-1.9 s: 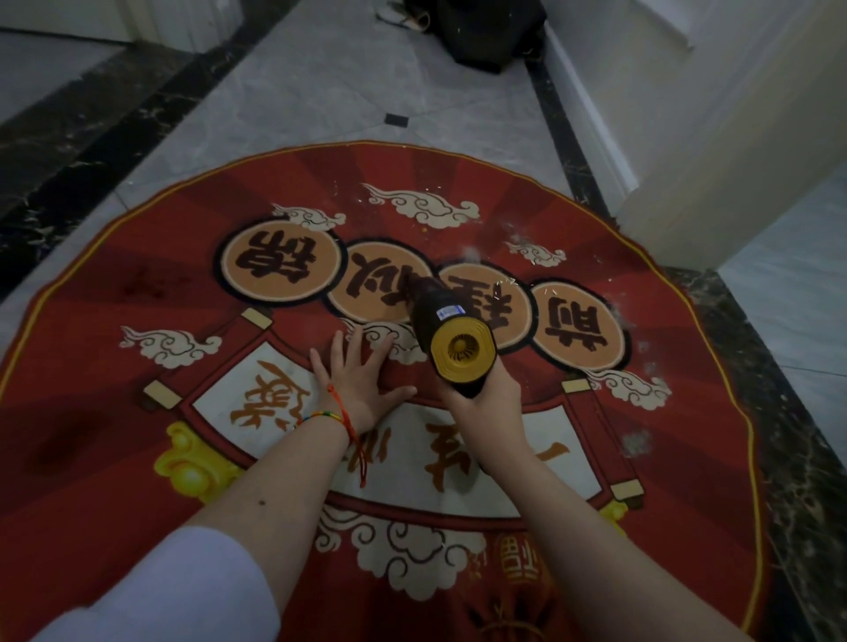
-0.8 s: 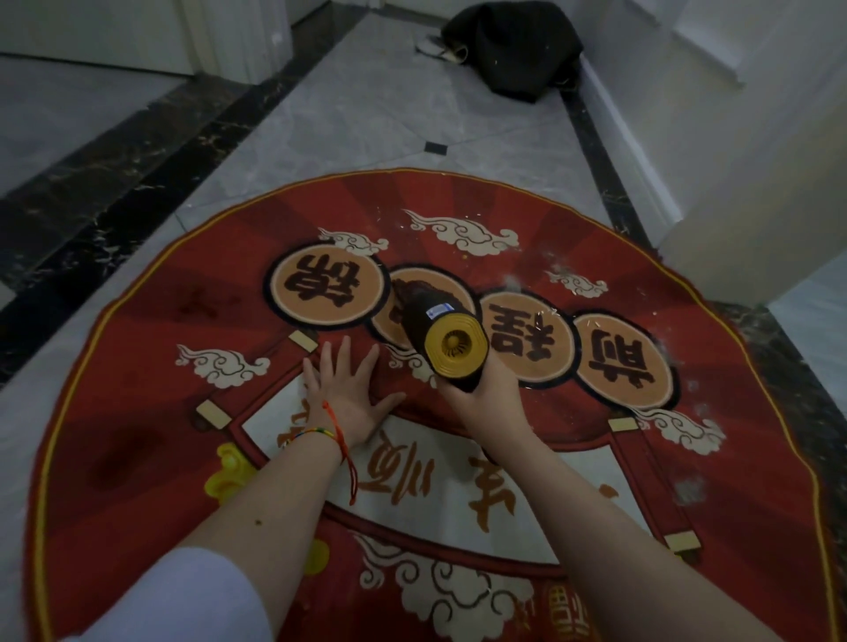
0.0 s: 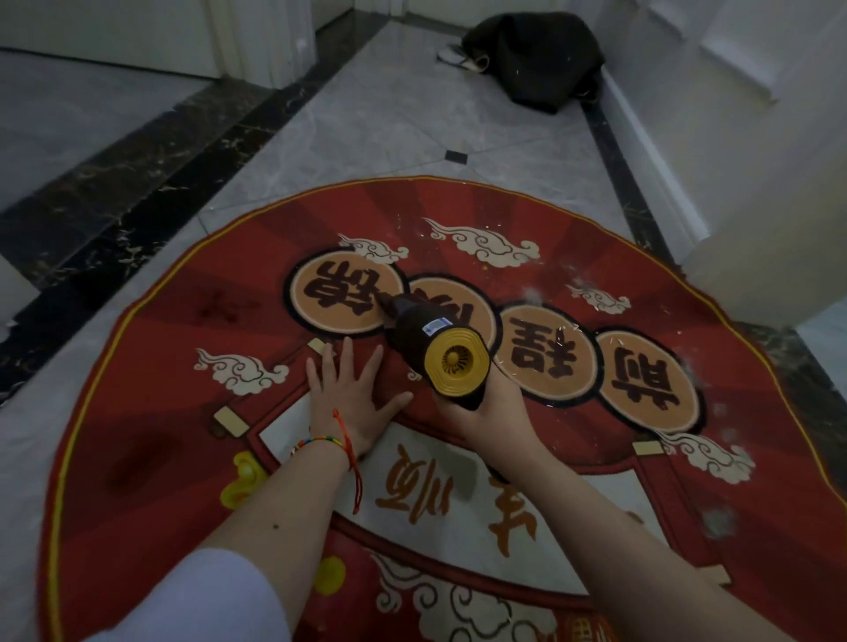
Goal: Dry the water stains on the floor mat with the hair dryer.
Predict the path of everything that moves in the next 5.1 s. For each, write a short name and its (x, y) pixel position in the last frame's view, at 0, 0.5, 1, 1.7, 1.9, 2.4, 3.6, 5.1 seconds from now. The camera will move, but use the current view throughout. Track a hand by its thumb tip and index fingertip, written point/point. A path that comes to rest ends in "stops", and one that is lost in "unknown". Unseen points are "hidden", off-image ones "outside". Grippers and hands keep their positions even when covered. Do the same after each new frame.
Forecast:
black and gold hair dryer: (446, 352) (424, 325) (419, 328) (381, 340) (355, 318) (358, 320) (336, 336) (346, 305)
left hand: (410, 390)/(379, 340) (400, 378)/(375, 336) (396, 378)/(369, 339) (339, 365)/(314, 349) (338, 360)/(311, 344) (337, 360)/(312, 341) (322, 394)/(306, 377) (326, 346)/(307, 321)
right hand: (433, 389)/(443, 354) (409, 360)/(424, 328) (407, 364)/(422, 331) (365, 377)/(379, 332) (341, 358)/(355, 319) (349, 359)/(357, 334) (329, 377)/(333, 338) (338, 343)/(346, 313)

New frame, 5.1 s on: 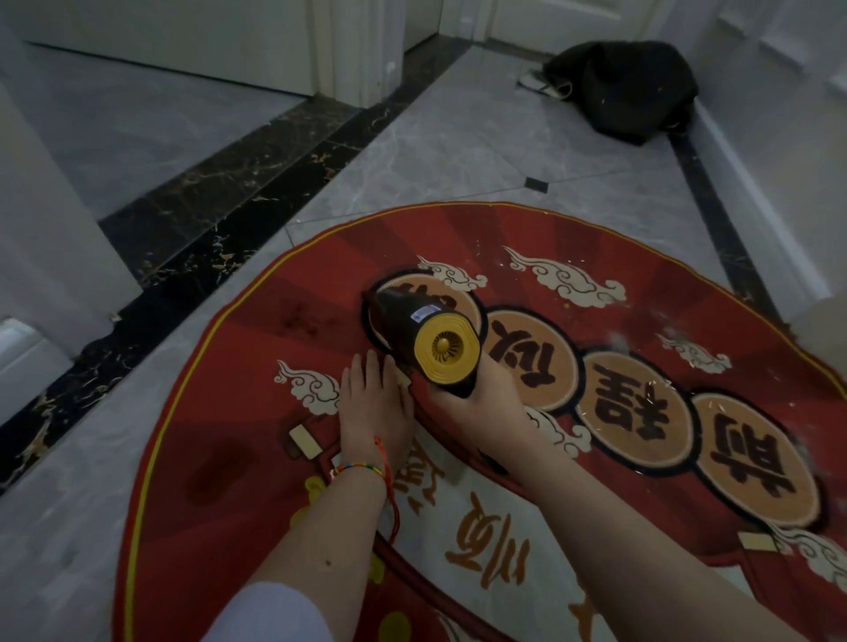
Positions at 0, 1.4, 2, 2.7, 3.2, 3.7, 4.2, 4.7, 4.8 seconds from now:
black and gold hair dryer: (435, 340) (442, 290) (506, 328) (511, 297) (535, 300) (551, 290) (548, 284) (542, 282) (543, 291)
left hand: (404, 377)/(385, 346) (425, 367)/(410, 329) (430, 365)/(411, 358) (463, 368)/(455, 334) (459, 363)/(441, 360) (494, 353)/(477, 324) stops
right hand: (425, 380)/(434, 347) (429, 325)/(448, 290) (487, 362)/(503, 333) (494, 328)/(508, 303) (518, 335)/(530, 314) (536, 323)/(552, 299) (533, 318)/(548, 293) (528, 315)/(540, 292) (529, 324)/(542, 301)

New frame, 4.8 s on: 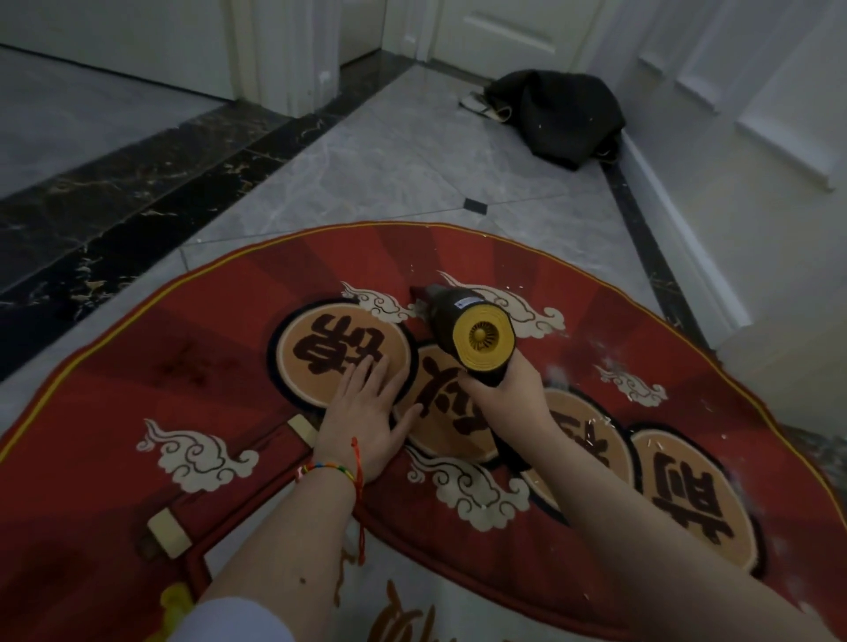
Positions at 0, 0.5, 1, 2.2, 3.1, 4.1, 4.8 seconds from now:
black and gold hair dryer: (474, 330) (463, 296) (460, 302) (531, 359) (536, 411) (538, 427) (495, 383)
left hand: (422, 401)/(407, 358) (423, 400)/(406, 360) (423, 400)/(404, 361) (426, 410)/(426, 378) (402, 421)/(423, 375) (403, 436)/(414, 389) (407, 430)/(415, 389)
right hand: (458, 368)/(473, 340) (445, 331)/(460, 307) (444, 340)/(457, 316) (508, 403)/(518, 379) (520, 467)/(530, 431) (521, 483)/(530, 460) (480, 434)/(490, 414)

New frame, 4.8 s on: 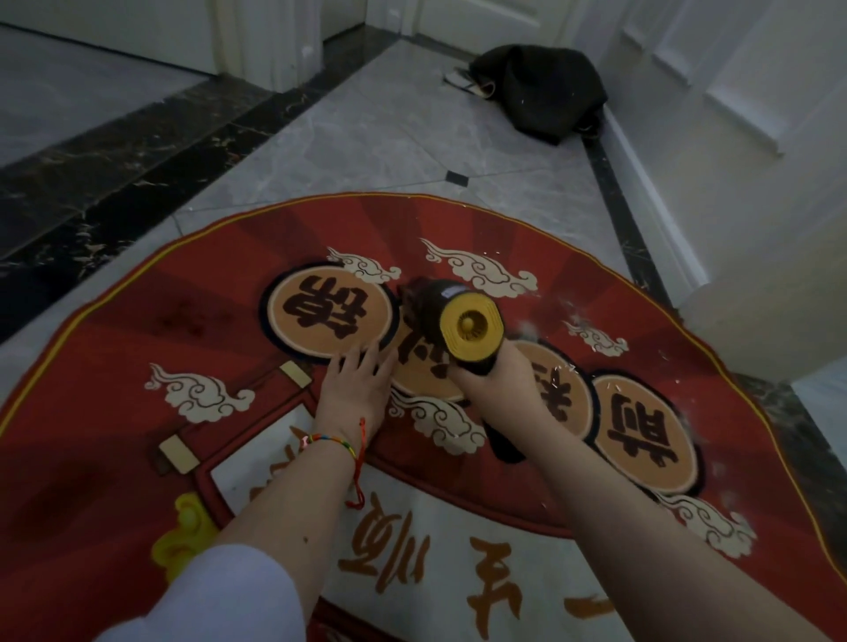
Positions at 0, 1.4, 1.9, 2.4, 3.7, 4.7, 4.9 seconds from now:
black and gold hair dryer: (462, 322) (563, 388) (553, 370) (541, 350) (602, 397) (613, 377) (622, 432)
left hand: (388, 373)/(395, 338) (450, 398)/(459, 364) (466, 406)/(463, 378) (462, 404)/(458, 383) (451, 441)/(476, 409) (461, 421)/(484, 389) (450, 434)/(473, 408)
right hand: (449, 366)/(457, 348) (540, 429)/(555, 405) (526, 406)/(547, 371) (522, 390)/(533, 362) (578, 439)/(595, 405) (588, 414)/(608, 382) (593, 475)/(607, 442)

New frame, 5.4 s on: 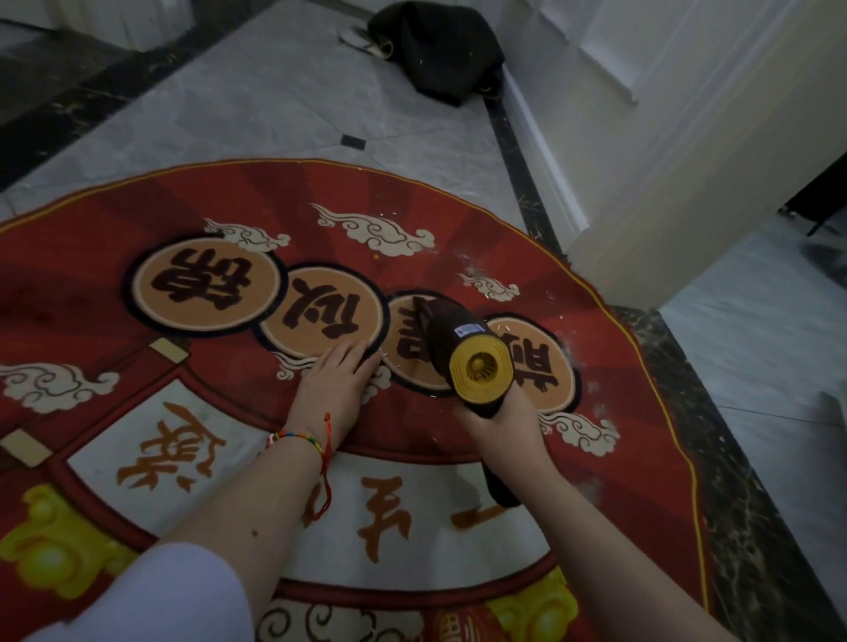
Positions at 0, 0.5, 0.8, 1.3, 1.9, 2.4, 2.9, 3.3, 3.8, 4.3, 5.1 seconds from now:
black and gold hair dryer: (472, 357) (452, 346) (447, 342) (463, 399) (464, 390) (473, 447) (450, 444) (441, 455) (468, 478) (465, 513) (449, 517)
left hand: (358, 371)/(382, 334) (359, 372)/(380, 336) (361, 373)/(381, 336) (364, 373)/(381, 337) (365, 385)/(375, 350) (344, 417)/(353, 387) (341, 423)/(354, 383) (338, 425)/(350, 386) (337, 426)/(353, 387) (316, 437)/(330, 394) (309, 444)/(324, 397)
right hand: (455, 402)/(464, 375) (433, 391)/(442, 365) (425, 383)/(437, 360) (445, 451)/(456, 418) (442, 438)/(455, 404) (455, 509)/(465, 482) (428, 505)/(441, 476) (421, 514)/(436, 487) (451, 545)/(465, 530) (454, 596)/(470, 573) (434, 591)/(454, 576)

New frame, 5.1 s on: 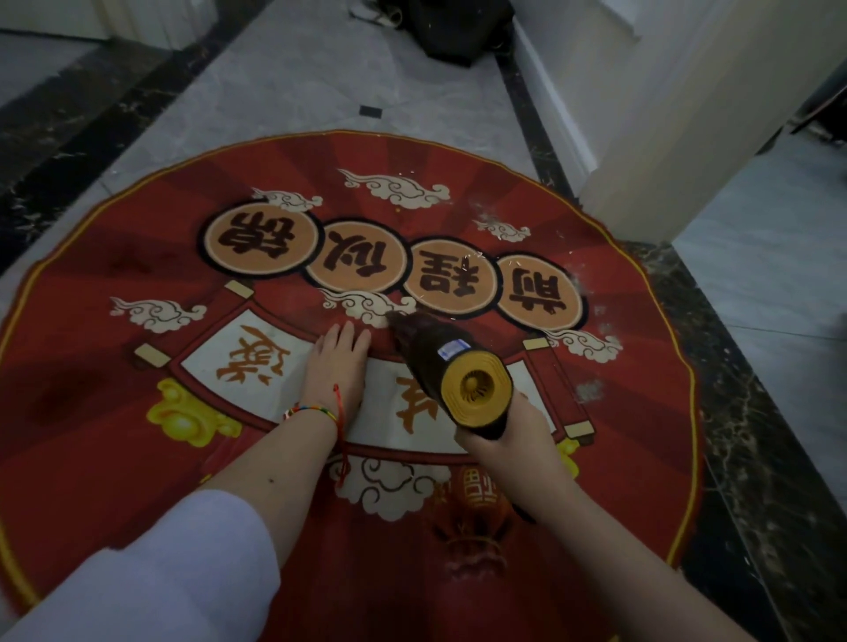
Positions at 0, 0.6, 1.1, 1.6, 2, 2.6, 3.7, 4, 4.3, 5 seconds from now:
black and gold hair dryer: (462, 372) (490, 360) (525, 390) (542, 387) (531, 407) (523, 375) (518, 311) (521, 308) (513, 287) (528, 294)
left hand: (354, 354)/(363, 318) (394, 357)/(396, 329) (419, 359)/(422, 332) (423, 363)/(427, 335) (426, 363)/(417, 332) (428, 365)/(415, 331) (448, 335)/(438, 303) (450, 325)/(441, 297) (453, 321)/(444, 296) (459, 320)/(451, 293)
right hand: (455, 426)/(466, 406) (475, 404)/(488, 380) (509, 446)/(520, 426) (523, 438)/(538, 424) (515, 460)/(528, 442) (510, 432)/(522, 413) (498, 348)/(509, 330) (503, 347)/(515, 333) (493, 322)/(506, 299) (508, 330)/(520, 313)

